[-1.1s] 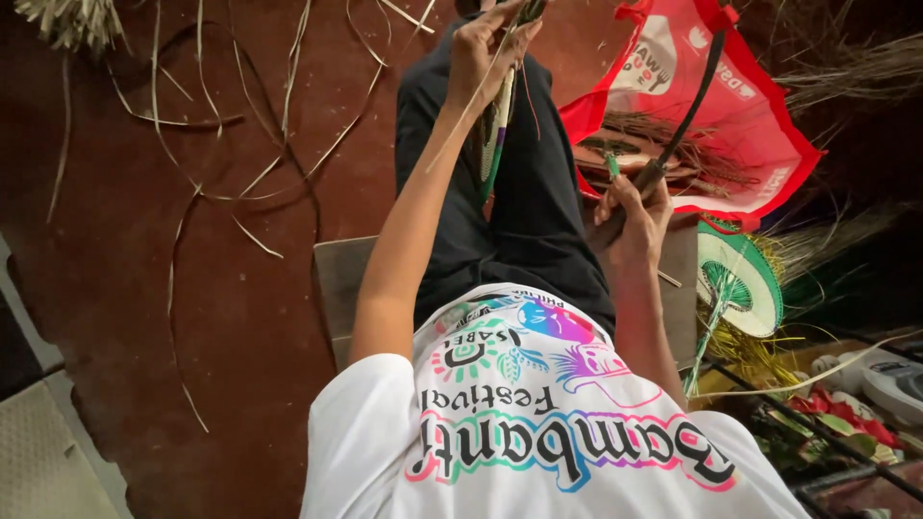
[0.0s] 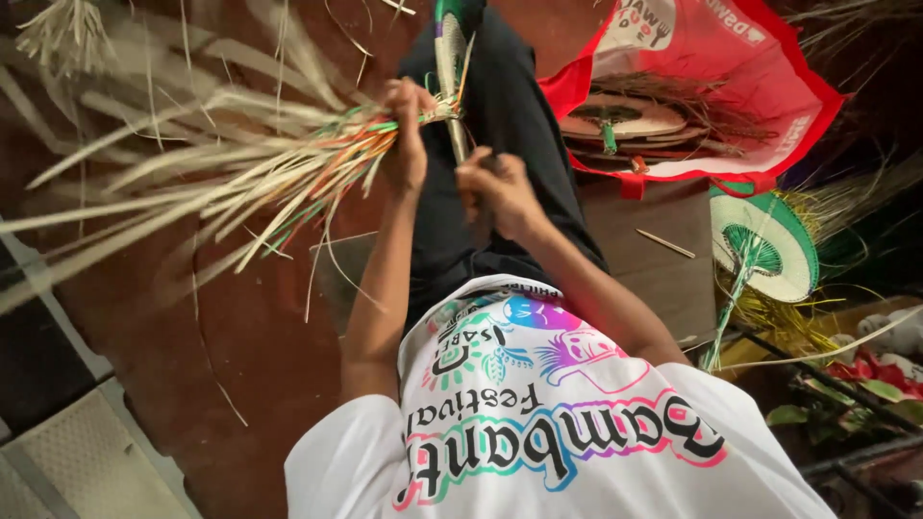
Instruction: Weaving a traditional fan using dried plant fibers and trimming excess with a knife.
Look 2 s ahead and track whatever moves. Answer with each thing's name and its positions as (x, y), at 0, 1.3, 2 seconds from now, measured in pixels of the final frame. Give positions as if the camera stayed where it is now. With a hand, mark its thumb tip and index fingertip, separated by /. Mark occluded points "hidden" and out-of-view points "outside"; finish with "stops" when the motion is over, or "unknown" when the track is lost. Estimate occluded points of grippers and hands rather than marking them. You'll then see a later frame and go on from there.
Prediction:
long dark-bladed knife: (460, 150) (408, 162) (400, 151)
woven fan with long loose fibers: (378, 130) (336, 163) (329, 173)
left hand: (409, 93)/(422, 107) (341, 124)/(364, 149) (303, 141)/(342, 178)
right hand: (466, 174)/(468, 177) (395, 202)/(406, 207) (384, 201)/(400, 199)

